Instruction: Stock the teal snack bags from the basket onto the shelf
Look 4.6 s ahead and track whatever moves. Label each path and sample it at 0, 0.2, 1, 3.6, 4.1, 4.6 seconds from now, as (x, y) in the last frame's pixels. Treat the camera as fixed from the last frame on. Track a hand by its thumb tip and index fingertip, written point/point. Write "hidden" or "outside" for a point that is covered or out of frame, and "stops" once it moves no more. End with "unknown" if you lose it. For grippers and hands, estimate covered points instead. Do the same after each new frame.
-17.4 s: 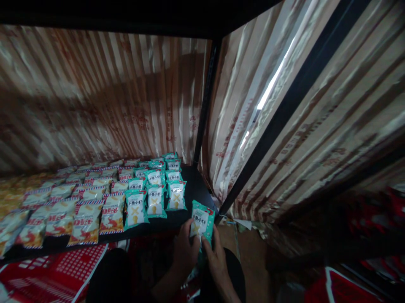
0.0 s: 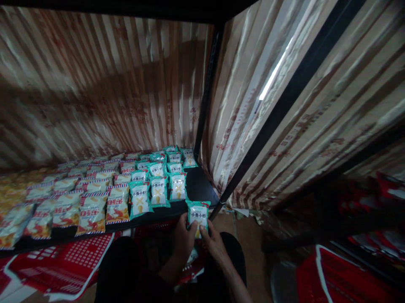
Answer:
teal snack bag: (198, 217) (201, 207) (202, 180) hidden hidden (193, 164)
left hand: (194, 221)/(191, 215) (196, 211)/(193, 205) (204, 190)/(196, 184) unknown
right hand: (201, 224)/(199, 217) (203, 213)/(202, 207) (204, 185)/(202, 182) unknown

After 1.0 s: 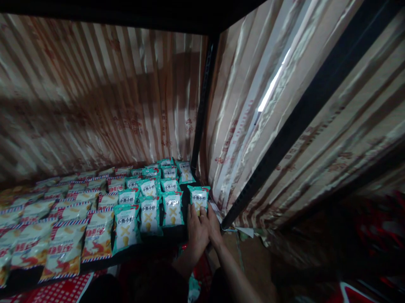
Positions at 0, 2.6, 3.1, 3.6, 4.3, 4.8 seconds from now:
teal snack bag: (199, 201) hidden hidden (190, 180) stops

